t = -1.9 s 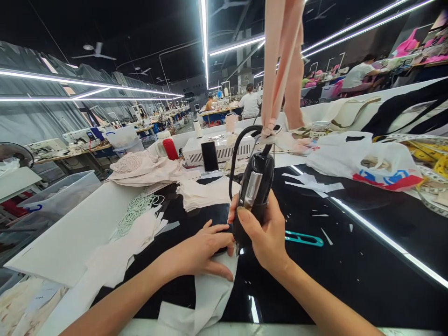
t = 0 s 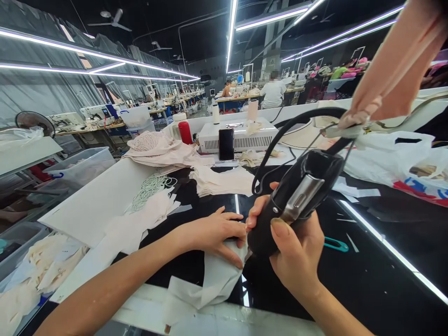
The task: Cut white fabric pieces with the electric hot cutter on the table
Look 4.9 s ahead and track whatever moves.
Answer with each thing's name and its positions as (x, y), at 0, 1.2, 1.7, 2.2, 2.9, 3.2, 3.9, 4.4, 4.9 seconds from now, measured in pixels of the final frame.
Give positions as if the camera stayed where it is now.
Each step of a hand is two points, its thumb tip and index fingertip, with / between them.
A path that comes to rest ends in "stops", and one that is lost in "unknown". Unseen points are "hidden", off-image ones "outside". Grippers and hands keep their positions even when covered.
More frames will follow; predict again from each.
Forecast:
black electric hot cutter: (294, 200) (295, 203) (317, 209) (335, 246) (318, 238) (285, 190) (271, 183) (275, 193) (288, 195)
white fabric piece: (218, 273) (228, 262) (228, 272) (230, 277) stops
left hand: (244, 271)/(248, 252) (219, 262)/(229, 270) (227, 242)/(240, 245) (240, 248)/(240, 250) (233, 250)/(236, 255) (235, 251)/(234, 256) (232, 251)/(234, 258) (231, 251)/(234, 258) (237, 258)/(238, 258)
right hand: (269, 216)/(267, 204) (266, 214)/(276, 210) (284, 224)/(288, 201) (313, 255)/(311, 215) (332, 217)/(313, 207) (261, 194)/(277, 176) (246, 190)/(260, 175) (252, 197)/(267, 178) (262, 201)/(278, 179)

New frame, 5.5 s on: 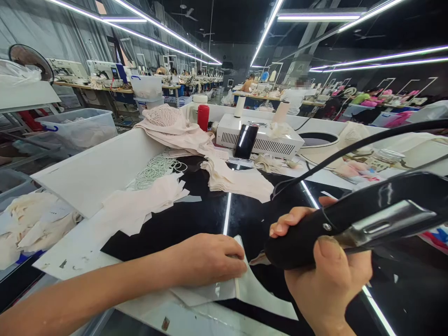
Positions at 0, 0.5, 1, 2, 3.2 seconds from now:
black electric hot cutter: (356, 222) (370, 236) (434, 292) (427, 264) (361, 203)
white fabric piece: (231, 285) (232, 284) (219, 262) stops
left hand: (243, 271)/(240, 273) (241, 272)/(240, 274) (259, 297)/(256, 294) (254, 299)/(258, 298) (234, 245)/(220, 231)
right hand: (316, 228)/(325, 204) (322, 239)/(332, 212) (414, 292)/(401, 245) (360, 266)/(361, 233) (318, 241)/(321, 207)

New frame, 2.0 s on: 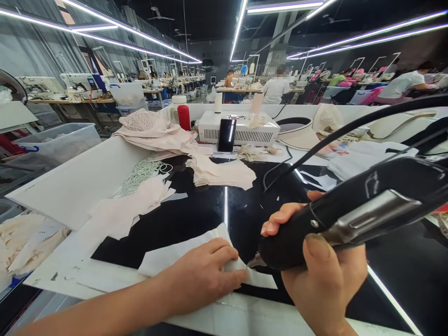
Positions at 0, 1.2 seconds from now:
black electric hot cutter: (346, 213) (311, 174)
left hand: (241, 277)/(246, 276) (221, 233)/(209, 223)
right hand: (301, 225)/(308, 199) (279, 213)/(283, 184)

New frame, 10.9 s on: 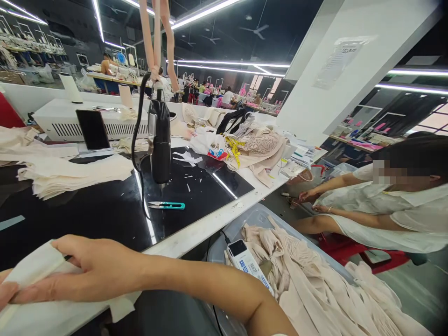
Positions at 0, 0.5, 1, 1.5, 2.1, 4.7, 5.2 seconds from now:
white fabric piece: hidden (39, 262) (21, 215) (92, 173) (79, 174) stops

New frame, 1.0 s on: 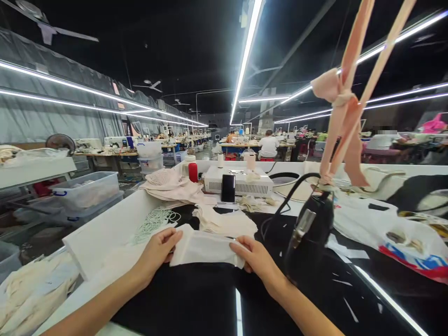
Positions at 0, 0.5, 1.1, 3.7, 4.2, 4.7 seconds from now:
white fabric piece: (206, 249) (226, 220) (227, 224) stops
white fabric piece: hidden hidden (146, 254) hidden hidden (198, 280)
left hand: (188, 231)/(178, 243) (212, 203)/(209, 204) (165, 223)/(161, 222) unknown
right hand: (230, 239)/(233, 249) (244, 208)/(248, 208) (242, 239)/(240, 235) unknown

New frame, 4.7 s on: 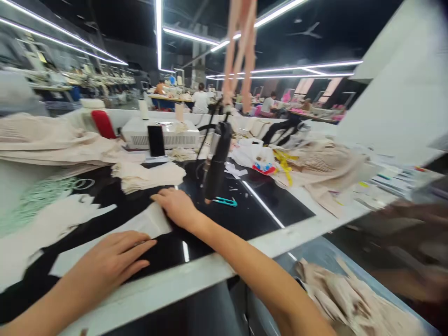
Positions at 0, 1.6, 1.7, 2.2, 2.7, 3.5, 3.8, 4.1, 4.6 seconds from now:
black electric hot cutter: (218, 161) (213, 165) (213, 173) (210, 187) (208, 189) (208, 188) (207, 187) (206, 189) (205, 190)
white fabric piece: (126, 235) (140, 241) (142, 241) (143, 242) (143, 240) (140, 242) stops
right hand: (157, 204)/(155, 201) (187, 174)/(200, 166) (187, 182)/(198, 168) (180, 201)/(192, 179) (178, 201)/(191, 178) (178, 201)/(191, 178) stops

